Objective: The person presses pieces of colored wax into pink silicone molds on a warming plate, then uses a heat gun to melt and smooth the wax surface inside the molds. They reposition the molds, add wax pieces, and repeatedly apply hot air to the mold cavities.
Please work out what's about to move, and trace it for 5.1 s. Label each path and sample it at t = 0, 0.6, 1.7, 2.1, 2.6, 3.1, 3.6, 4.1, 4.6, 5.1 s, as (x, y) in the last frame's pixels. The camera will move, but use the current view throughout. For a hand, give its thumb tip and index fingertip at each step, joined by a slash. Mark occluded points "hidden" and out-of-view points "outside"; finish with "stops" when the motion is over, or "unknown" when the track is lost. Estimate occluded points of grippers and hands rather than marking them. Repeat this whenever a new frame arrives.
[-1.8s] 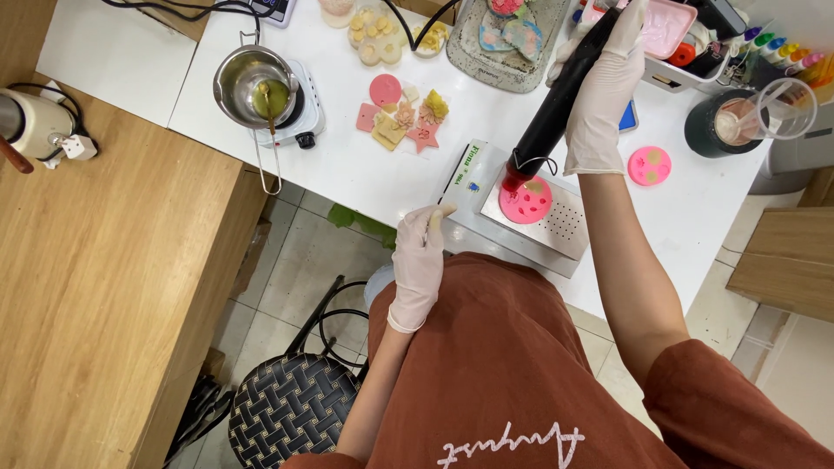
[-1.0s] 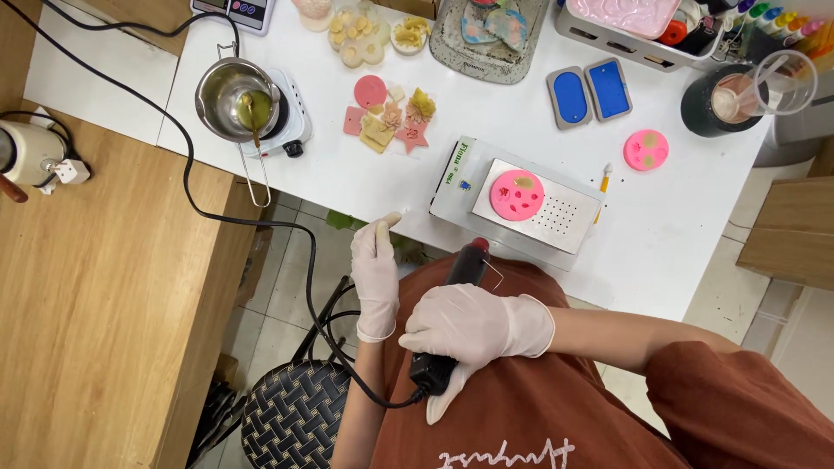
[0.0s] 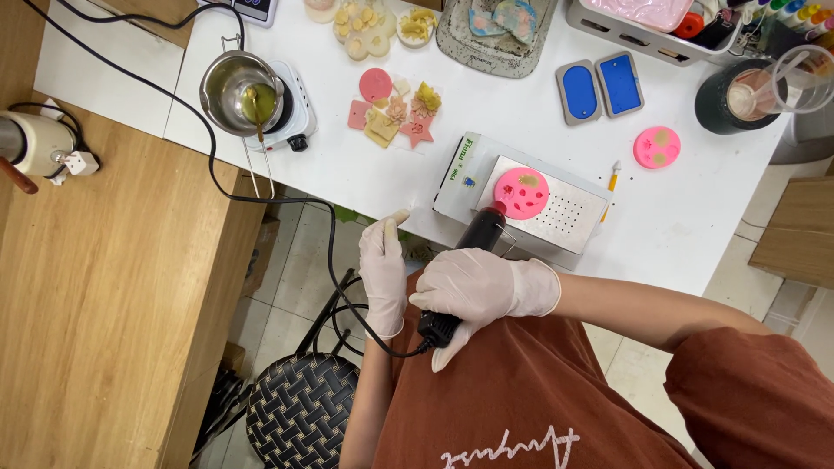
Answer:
black heat gun with red nozzle: (463, 274) (463, 268) (462, 264) (462, 264) (462, 264) (472, 231) (570, 83) (592, 83) (594, 94) (592, 92)
right hand: (443, 370)/(418, 300) (442, 361)/(418, 291) (438, 350)/(417, 278) (438, 350)/(417, 277) (437, 350)/(417, 276) (453, 283)/(441, 218) outside/(594, 25) outside/(633, 16) (713, 18)/(644, 21) (705, 15)/(636, 18)

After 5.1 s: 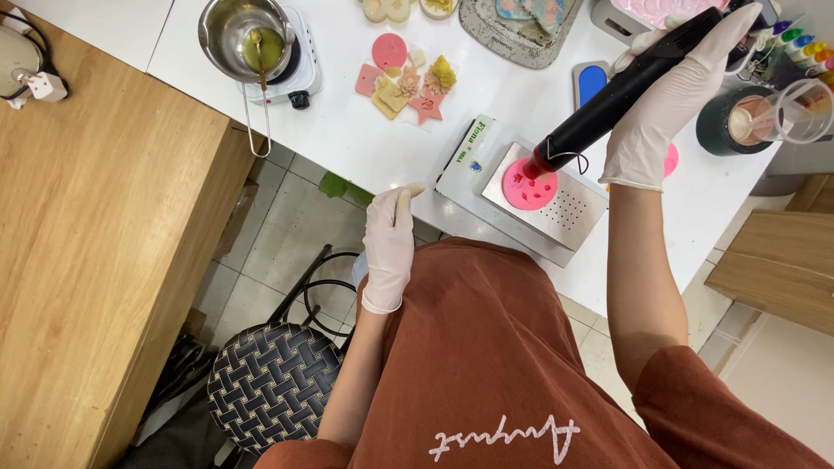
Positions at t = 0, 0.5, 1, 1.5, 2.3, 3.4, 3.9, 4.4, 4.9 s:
black heat gun with red nozzle: (620, 94) (612, 86) (594, 79) (595, 82) (592, 84) (608, 118) (605, 118) (407, 226) (366, 222)
left hand: (406, 196)/(419, 188) (406, 195)/(419, 188) (406, 196)/(418, 188) (406, 195)/(418, 187) (406, 196)/(418, 188) (404, 196)/(416, 190) (402, 197)/(415, 189) (348, 217)/(369, 209) (329, 218)/(365, 210)
right hand: (745, 33)/(673, 28) (733, 18)/(663, 25) outside/(649, 6) outside/(640, 26) (695, 3)/(637, 25) (716, 100)/(627, 70) (682, 114)/(653, 69) (371, 271)/(349, 241) (332, 260)/(303, 253)

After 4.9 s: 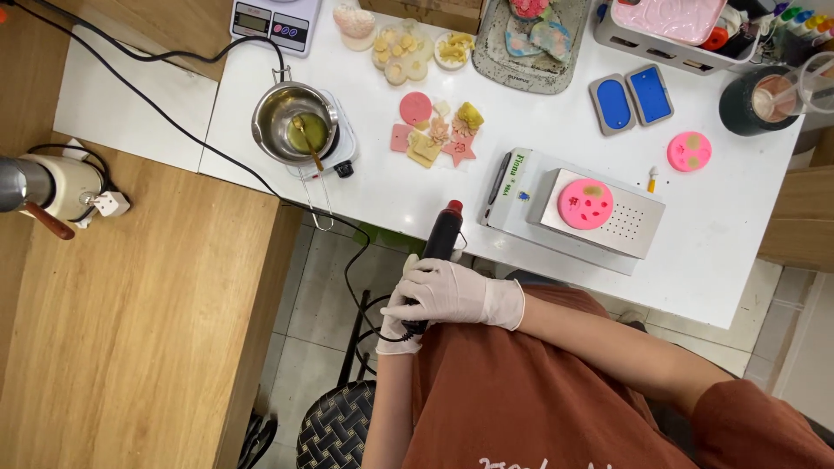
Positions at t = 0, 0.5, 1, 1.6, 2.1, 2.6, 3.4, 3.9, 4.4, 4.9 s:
black heat gun with red nozzle: (434, 264) (358, 322) (212, 285) (243, 255) (241, 261) (227, 262) stops
left hand: (400, 266)/(430, 252) (334, 340)/(360, 298) (199, 285)/(197, 264) (202, 276)/(237, 263) (212, 307)/(229, 290) (217, 330)/(246, 305) (279, 332)/(300, 317) (289, 322)/(309, 307) (311, 307)/(328, 296) (314, 305)/(333, 295)
right hand: (412, 307)/(388, 306) (406, 328)/(386, 284) (455, 145)/(457, 135) (459, 142)/(460, 133) (461, 140)/(465, 135) (603, 203)/(609, 195) (584, 210)/(590, 199) (584, 215)/(594, 199) (587, 217)/(584, 202) (578, 214)/(593, 199)

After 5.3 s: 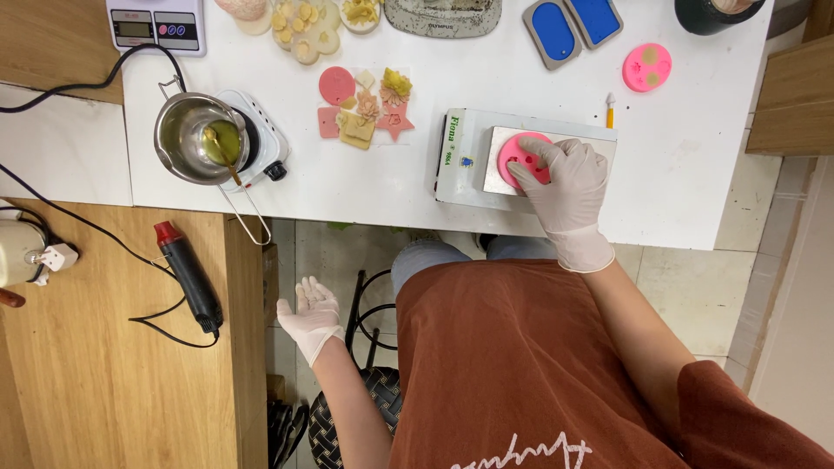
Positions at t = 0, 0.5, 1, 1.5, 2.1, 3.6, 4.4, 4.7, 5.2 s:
left hand: (278, 300)/(297, 283) (324, 230)/(329, 222) (330, 148)/(319, 143) (331, 139)/(317, 129) (331, 140)/(317, 129) (335, 139)/(321, 129) stops
right hand: (512, 165)/(529, 143) (488, 200)/(494, 183) (378, 119)/(380, 109) (381, 107)/(380, 96) (386, 104)/(390, 103) (495, 158)/(496, 133) (494, 170)/(502, 125) (406, 146)/(403, 124) (399, 111)/(397, 104)

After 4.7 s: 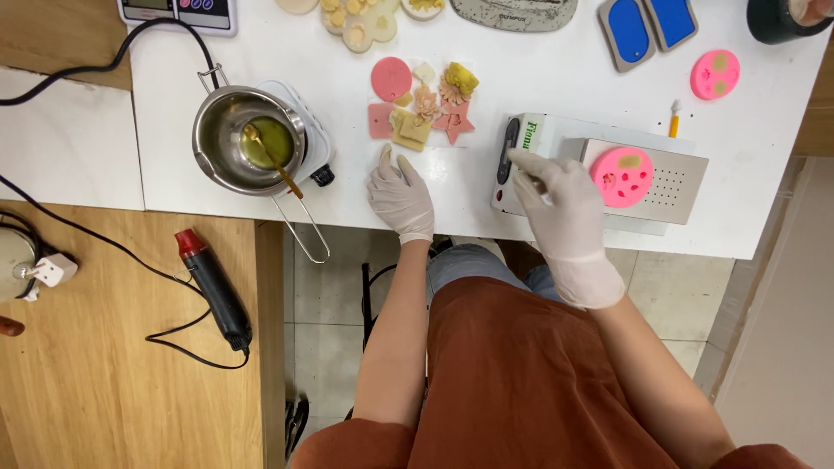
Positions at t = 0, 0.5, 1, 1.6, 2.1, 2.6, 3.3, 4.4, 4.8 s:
black heat gun with red nozzle: (215, 290) (215, 290) (215, 290) (215, 290) (215, 290) (215, 290) (215, 290) (189, 296) (154, 304)
left hand: (401, 161)/(385, 147) (401, 160)/(386, 147) (405, 159)/(390, 145) (405, 158)/(390, 145) (405, 158)/(390, 145) (399, 151)/(383, 139) (397, 151)/(381, 139) (172, 332)/(224, 312) (127, 328)/(170, 321)
right hand: (517, 179)/(516, 155) (469, 125)/(467, 117) (483, 113)/(483, 115) (479, 115)/(480, 111) (569, 151)/(560, 156) (629, 180)/(631, 183) (623, 176)/(635, 170) (527, 280)/(517, 259) (481, 292)/(465, 269)

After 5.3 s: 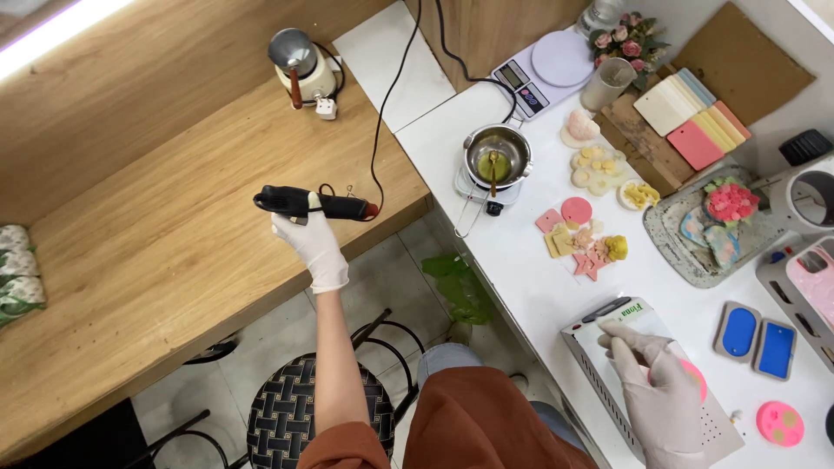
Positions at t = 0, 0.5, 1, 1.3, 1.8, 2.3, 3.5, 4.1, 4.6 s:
black heat gun with red nozzle: (314, 205) (434, 290) outside outside outside outside outside outside outside
left hand: (309, 197)/(284, 202) (469, 308)/(409, 280) outside (742, 450)/(735, 408) (686, 436)/(675, 401) (688, 436)/(674, 401) (680, 432)/(668, 399) (690, 440)/(674, 406) outside
right hand: (621, 342)/(617, 322) (567, 397)/(571, 321) outside outside outside outside outside outside outside

